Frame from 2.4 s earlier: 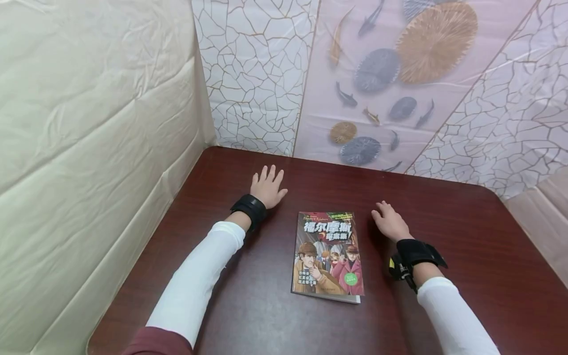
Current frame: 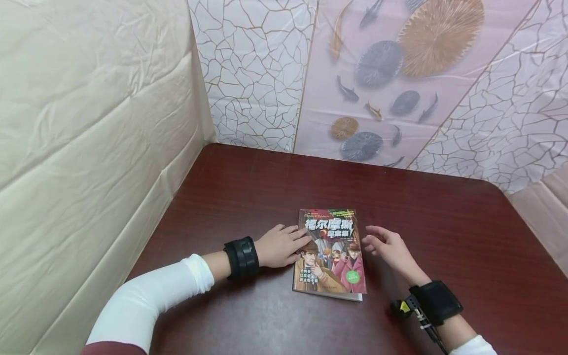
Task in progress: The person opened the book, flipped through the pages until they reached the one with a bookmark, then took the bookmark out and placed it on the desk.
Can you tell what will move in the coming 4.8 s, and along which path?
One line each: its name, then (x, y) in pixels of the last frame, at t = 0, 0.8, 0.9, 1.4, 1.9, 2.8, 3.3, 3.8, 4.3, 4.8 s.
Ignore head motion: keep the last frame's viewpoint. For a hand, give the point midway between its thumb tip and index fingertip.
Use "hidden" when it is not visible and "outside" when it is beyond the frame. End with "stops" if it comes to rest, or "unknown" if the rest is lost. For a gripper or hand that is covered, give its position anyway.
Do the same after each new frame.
Sherlock Holmes paperback book: (329, 252) (329, 252) (329, 252) (329, 249) (324, 248) (313, 245) (305, 245) stops
right hand: (371, 231) (364, 241) (363, 241) (364, 231) (333, 239) (287, 276) (295, 285) (316, 287) (328, 283) (331, 281)

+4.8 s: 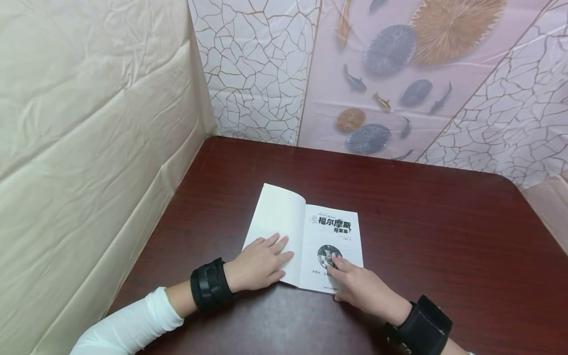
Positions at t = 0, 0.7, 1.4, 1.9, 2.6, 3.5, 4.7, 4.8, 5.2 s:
left hand: (294, 262) (296, 262) (297, 263) (301, 265) (316, 265) (279, 234) (269, 238) stops
right hand: (335, 281) (339, 284) (341, 277) (342, 271) (326, 256) (333, 270) (337, 279) (337, 280) unknown

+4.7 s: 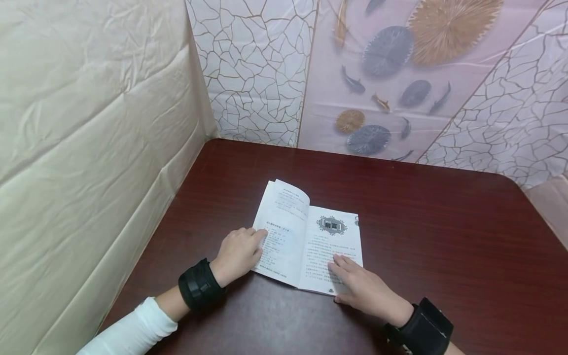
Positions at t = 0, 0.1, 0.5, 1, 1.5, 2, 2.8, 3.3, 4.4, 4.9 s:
left hand: (268, 239) (269, 238) (269, 236) (276, 238) (277, 242) (278, 245) (280, 246) (280, 246) (286, 251) (286, 254)

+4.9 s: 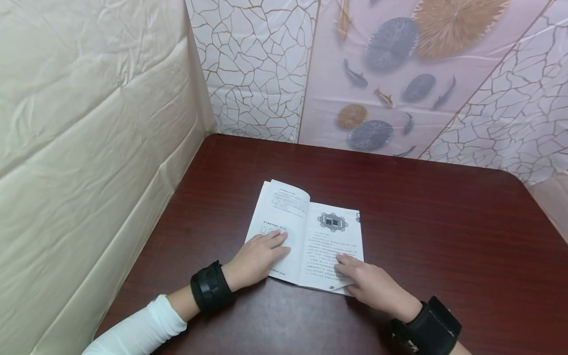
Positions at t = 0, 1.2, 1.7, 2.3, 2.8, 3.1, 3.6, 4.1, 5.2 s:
left hand: (287, 251) (296, 256) (298, 258) (308, 263) (316, 262) (314, 255) (291, 253) (277, 248) (280, 235)
right hand: (345, 274) (354, 272) (354, 268) (350, 255) (335, 245) (326, 242) (332, 250) (339, 275) (342, 277)

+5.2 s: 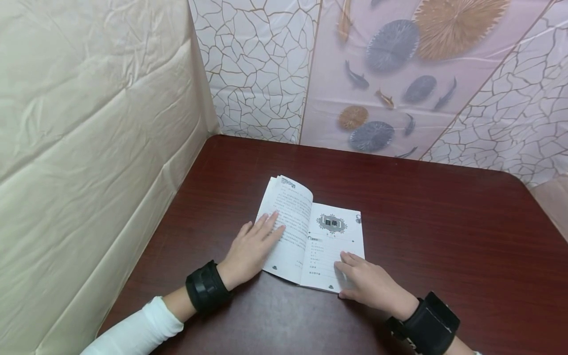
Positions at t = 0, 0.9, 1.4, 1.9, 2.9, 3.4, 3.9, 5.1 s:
left hand: (282, 235) (288, 251) (288, 252) (289, 253) (292, 252) (292, 252) (296, 253) (303, 256)

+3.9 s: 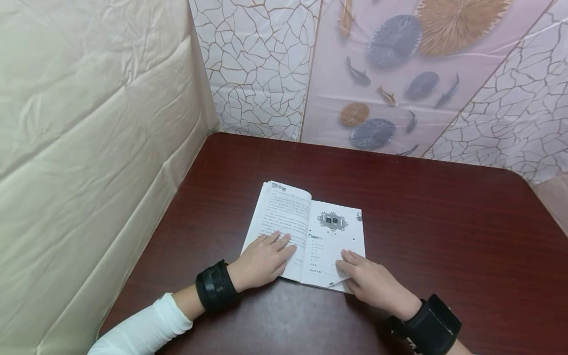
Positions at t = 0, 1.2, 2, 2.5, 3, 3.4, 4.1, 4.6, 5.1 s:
left hand: (297, 252) (303, 255) (312, 260) (314, 261) (318, 259) (309, 248) (284, 228) (275, 245) (281, 251)
right hand: (346, 270) (348, 268) (346, 258) (342, 251) (334, 247) (334, 233) (336, 266) (338, 277) (337, 277)

